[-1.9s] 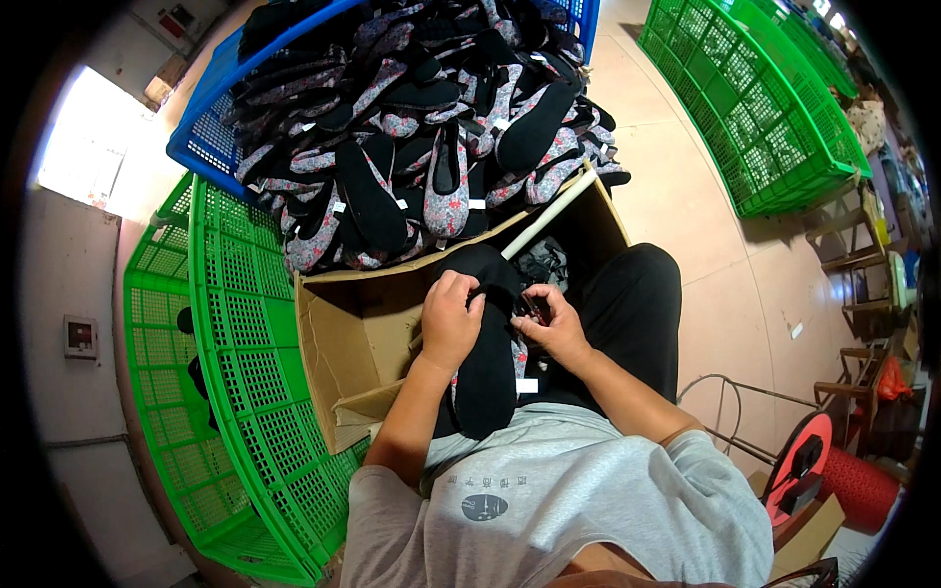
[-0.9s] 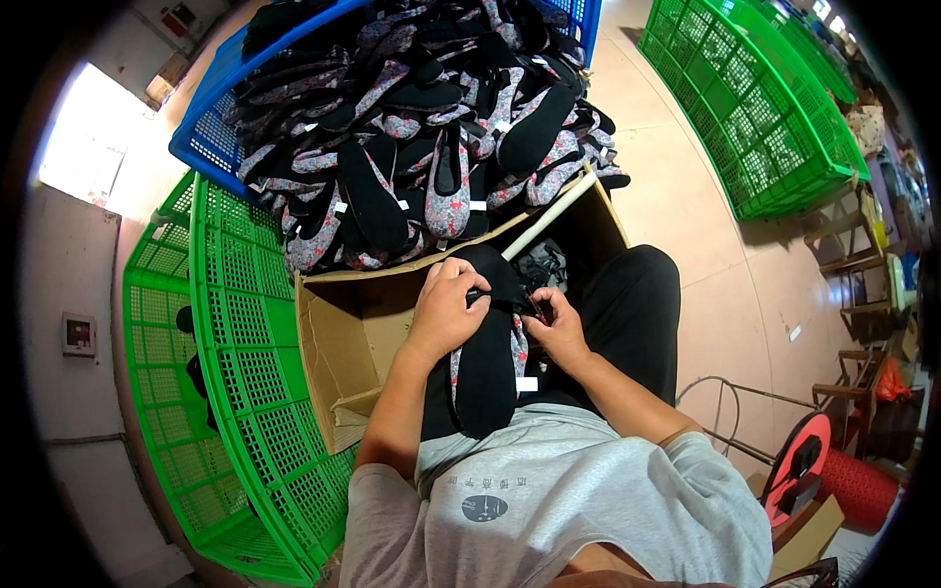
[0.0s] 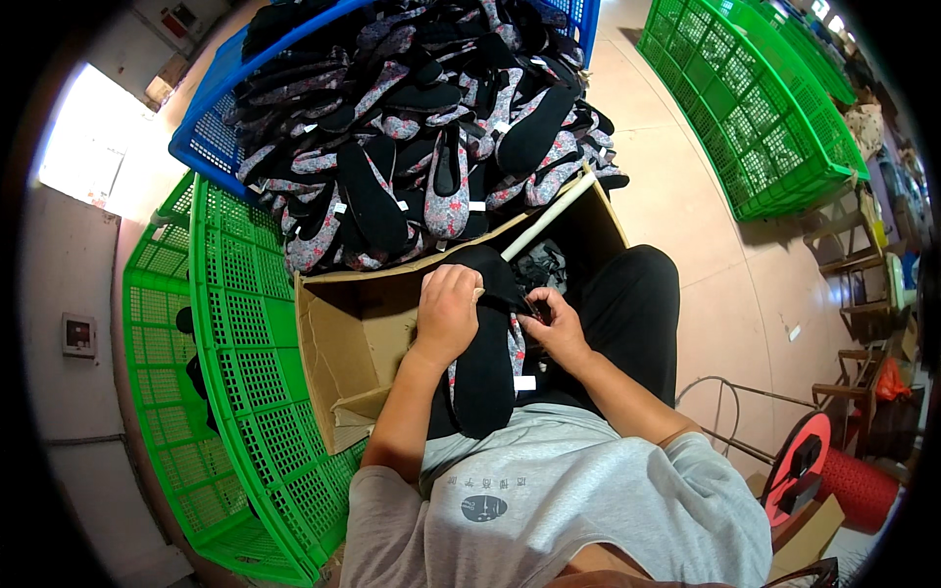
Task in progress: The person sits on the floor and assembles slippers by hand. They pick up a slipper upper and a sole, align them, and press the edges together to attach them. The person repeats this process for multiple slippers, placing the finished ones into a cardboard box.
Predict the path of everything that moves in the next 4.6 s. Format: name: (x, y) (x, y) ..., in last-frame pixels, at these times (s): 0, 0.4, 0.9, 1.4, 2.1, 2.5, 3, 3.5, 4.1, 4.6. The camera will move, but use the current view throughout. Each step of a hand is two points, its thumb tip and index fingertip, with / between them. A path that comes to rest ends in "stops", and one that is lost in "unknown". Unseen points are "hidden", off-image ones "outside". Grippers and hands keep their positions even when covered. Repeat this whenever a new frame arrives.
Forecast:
small black thread snips: (534, 309) (521, 287) (504, 290) (500, 290) (495, 290) (496, 290) (543, 291) (536, 310) stops
left hand: (479, 291)/(475, 287) (477, 285)/(474, 273) (477, 284)/(476, 273) (480, 281)/(483, 274) (482, 278)/(484, 270) (483, 278)/(485, 270) (439, 263)/(434, 255) (445, 242)/(438, 226) (498, 256)/(503, 222) (495, 270)/(498, 243)
right hand: (520, 319)/(528, 301) (519, 296)/(515, 277) (508, 297)/(508, 286) (505, 298)/(508, 286) (501, 299)/(506, 286) (501, 298)/(507, 288) (527, 295)/(533, 280) (515, 322)/(520, 311) stops

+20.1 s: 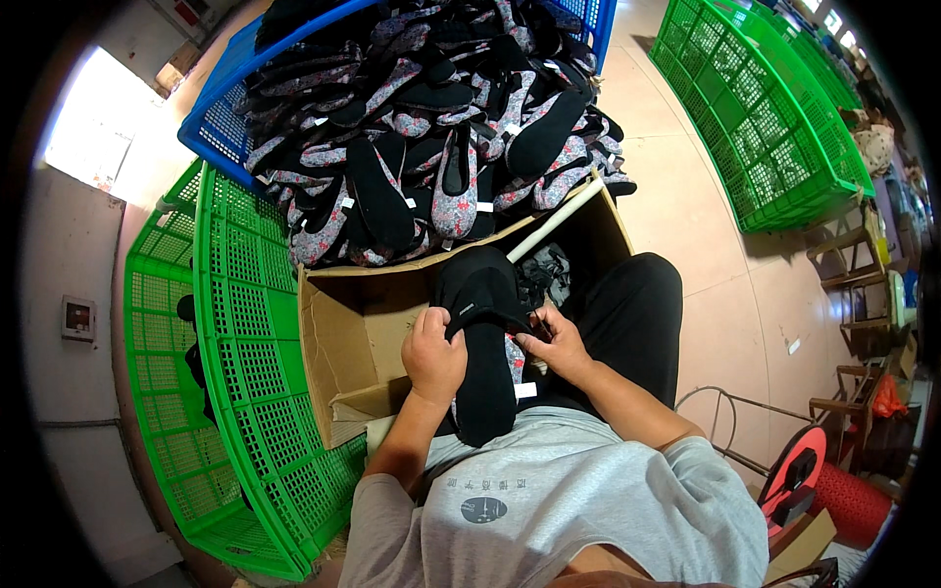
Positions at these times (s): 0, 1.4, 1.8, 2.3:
black and floral fabric slipper: (485, 365) (472, 346) (455, 307) (463, 302)
left hand: (452, 329)/(445, 322) (450, 311)/(450, 301) (415, 293)/(409, 290) (444, 298)/(438, 292)
right hand: (519, 338)/(531, 329) (523, 332)/(528, 316) (534, 331)/(529, 308) (534, 329)/(533, 308)

